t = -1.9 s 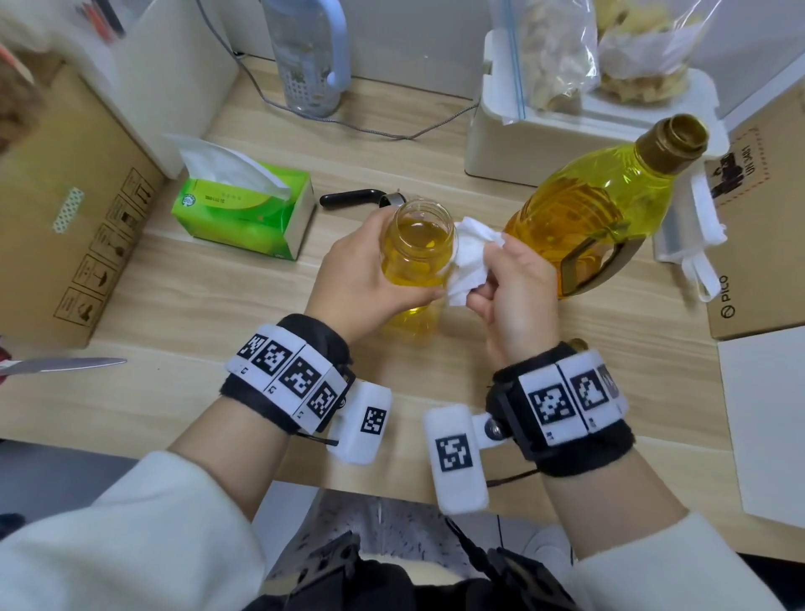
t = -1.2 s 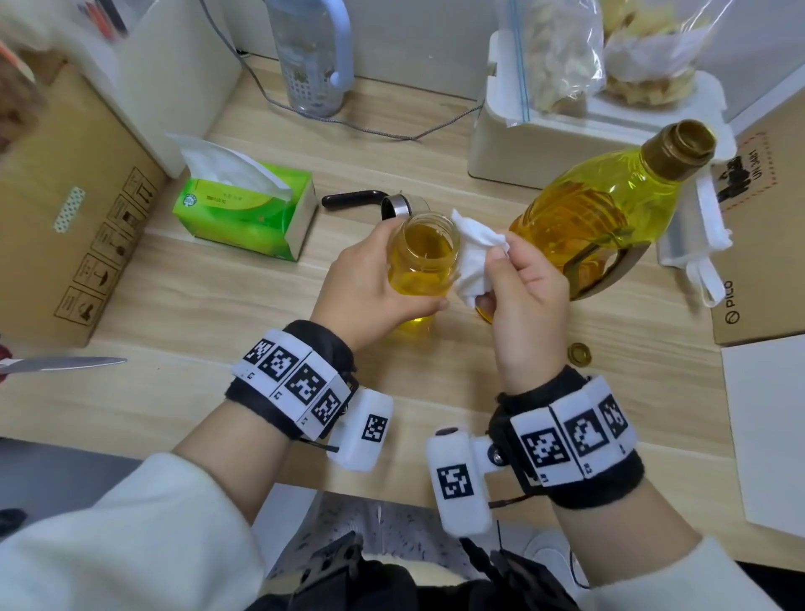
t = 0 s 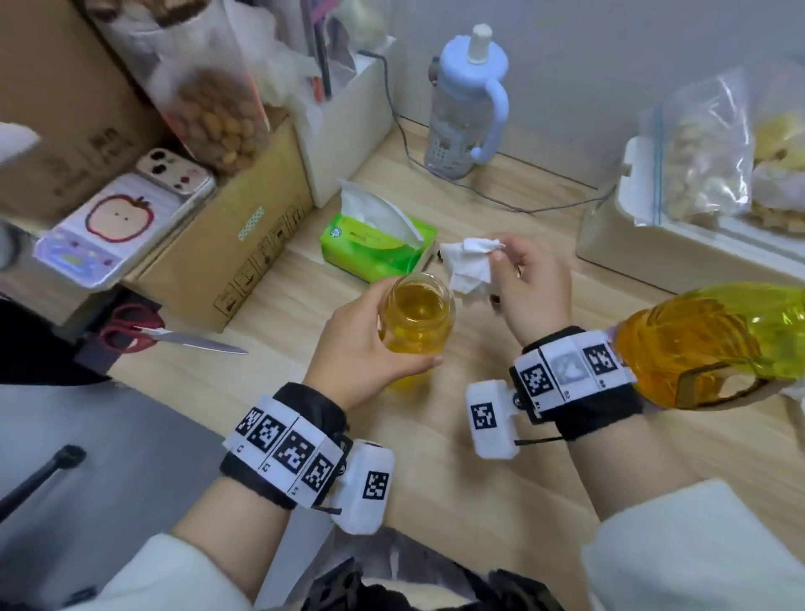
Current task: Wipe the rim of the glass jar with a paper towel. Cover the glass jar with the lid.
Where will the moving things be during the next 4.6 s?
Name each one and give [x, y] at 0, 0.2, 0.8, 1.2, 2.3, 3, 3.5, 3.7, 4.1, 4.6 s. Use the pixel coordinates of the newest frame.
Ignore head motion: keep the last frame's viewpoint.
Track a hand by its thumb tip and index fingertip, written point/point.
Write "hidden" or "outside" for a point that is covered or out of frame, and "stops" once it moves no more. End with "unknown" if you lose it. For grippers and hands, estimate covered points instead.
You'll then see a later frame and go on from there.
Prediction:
glass jar of oil: [416, 317] [365, 303] [475, 287] [480, 317] [547, 282] [621, 289] [602, 261] [603, 241] [507, 252] [464, 164]
white paper towel: [468, 265] [415, 309] [285, 354] stops
metal spout lid with black handle: [512, 278] [512, 278] [512, 278] [512, 278] [656, 216] [712, 209] [720, 148] [670, 62] [542, 161] [512, 179]
left hand: [445, 360]/[417, 283] [399, 340]/[369, 274] [501, 333]/[481, 253] [497, 359]/[487, 289] [582, 320]/[577, 239] [658, 327]/[653, 238] [609, 350]/[578, 279] [598, 328]/[577, 249] [506, 321]/[499, 252] [467, 221]/[464, 177]
right hand: [497, 252]/[484, 237] [411, 324]/[404, 314] [522, 344]/[510, 310] [526, 286]/[538, 295] [593, 257]/[688, 167] [597, 292]/outside [687, 250]/outside [659, 212]/[709, 90] [617, 200]/[592, 192] [511, 194]/[537, 201]

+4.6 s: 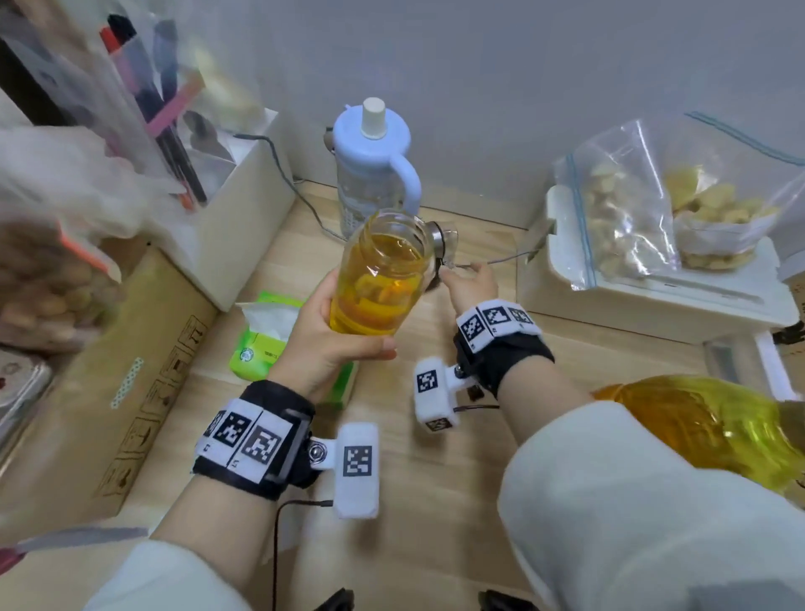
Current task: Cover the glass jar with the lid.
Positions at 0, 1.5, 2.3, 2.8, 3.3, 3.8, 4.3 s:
glass jar of oil: [381, 275] [414, 351] [527, 457] [568, 515] [584, 573] [576, 518] outside
metal spout lid with black handle: [439, 248] [522, 281] outside outside outside [677, 396] hidden
left hand: [396, 351]/[385, 282] [421, 450]/[408, 338] [544, 577]/[527, 445] outside/[570, 480] outside/[608, 538] outside/[595, 498] outside
right hand: [441, 267]/[469, 264] [524, 334]/[582, 224] outside outside outside unknown

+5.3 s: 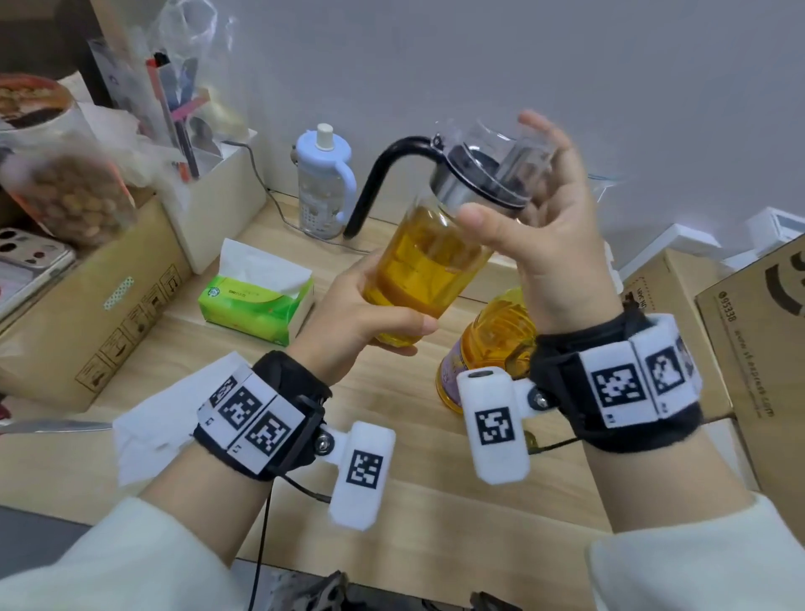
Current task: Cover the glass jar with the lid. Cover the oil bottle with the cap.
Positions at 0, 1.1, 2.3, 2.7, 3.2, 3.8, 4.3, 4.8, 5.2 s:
glass jar of oil: [425, 267] [419, 272] [380, 321] [371, 350] [353, 362] [349, 344] stops
metal spout lid with black handle: [482, 179] [453, 192] [414, 248] [398, 293] [369, 317] stops
small gold bottle cap: hidden hidden hidden [511, 418] [511, 418] [518, 433] [521, 442] [595, 277] [589, 280]
left hand: [437, 325]/[436, 268] [431, 322]/[434, 274] [409, 344]/[397, 310] [401, 359]/[389, 321] [369, 387]/[362, 379] [570, 338]/[537, 273] [578, 340]/[535, 284] [574, 347]/[548, 281] [573, 352]/[533, 277]
right hand: [454, 212]/[505, 127] [481, 187]/[521, 148] [369, 274]/[427, 180] [368, 318]/[404, 251] [336, 333]/[367, 289] [516, 408]/[530, 402] [516, 451]/[528, 429] [588, 288]/[595, 249] [601, 284]/[586, 235]

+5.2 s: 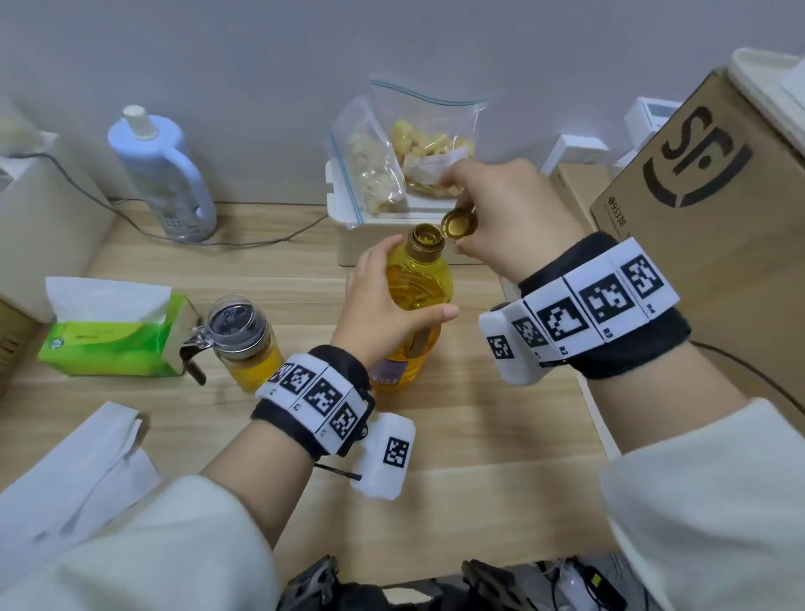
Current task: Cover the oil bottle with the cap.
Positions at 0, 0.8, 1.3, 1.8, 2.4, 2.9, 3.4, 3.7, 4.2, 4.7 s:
small gold bottle cap: [458, 224] [430, 230] [429, 228] [421, 228] [426, 232] [425, 236] [422, 228] [423, 231] [425, 233] hidden
left hand: [456, 308]/[404, 235] [448, 310]/[418, 239] [444, 312]/[418, 240] [441, 310]/[417, 240] [440, 309]/[417, 242] [443, 309]/[414, 238] [436, 307]/[416, 246] [438, 307]/[412, 240] [438, 307]/[412, 240] [440, 311]/[418, 235]
right hand: [465, 228]/[438, 177] [431, 257]/[407, 212] [428, 250]/[403, 209] [386, 239]/[441, 230] [401, 241]/[424, 211] [426, 235]/[422, 212] [402, 235]/[446, 235] [401, 242]/[442, 230] [397, 252]/[416, 212] [412, 220]/[422, 218]

